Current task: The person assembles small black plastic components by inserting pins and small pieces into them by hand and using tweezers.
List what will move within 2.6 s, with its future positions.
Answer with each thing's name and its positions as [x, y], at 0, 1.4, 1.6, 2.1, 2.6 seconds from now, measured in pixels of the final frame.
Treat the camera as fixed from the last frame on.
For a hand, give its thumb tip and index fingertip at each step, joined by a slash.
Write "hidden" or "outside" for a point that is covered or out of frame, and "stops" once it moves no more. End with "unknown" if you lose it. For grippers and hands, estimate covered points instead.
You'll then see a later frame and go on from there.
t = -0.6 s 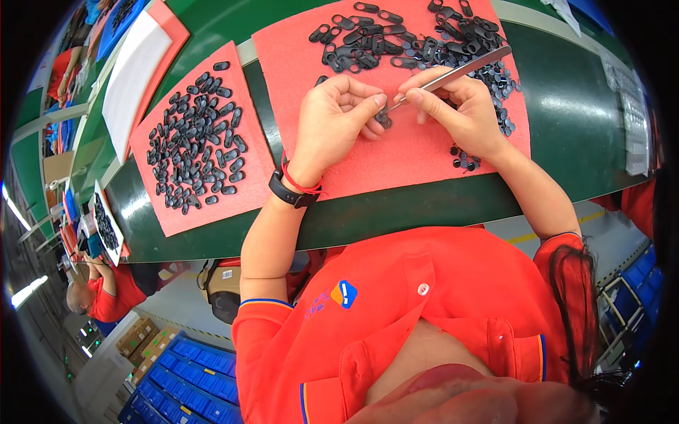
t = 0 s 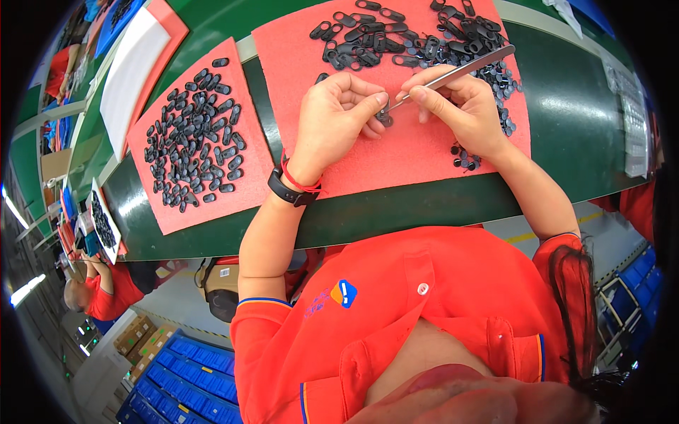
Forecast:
black oval plastic piece: hidden hidden [349, 57] [375, 83] [382, 81]
left hand: [383, 93]/[379, 96] [354, 62]/[352, 50] [361, 57]/[354, 44] [373, 82]/[368, 71] [356, 58]/[350, 44]

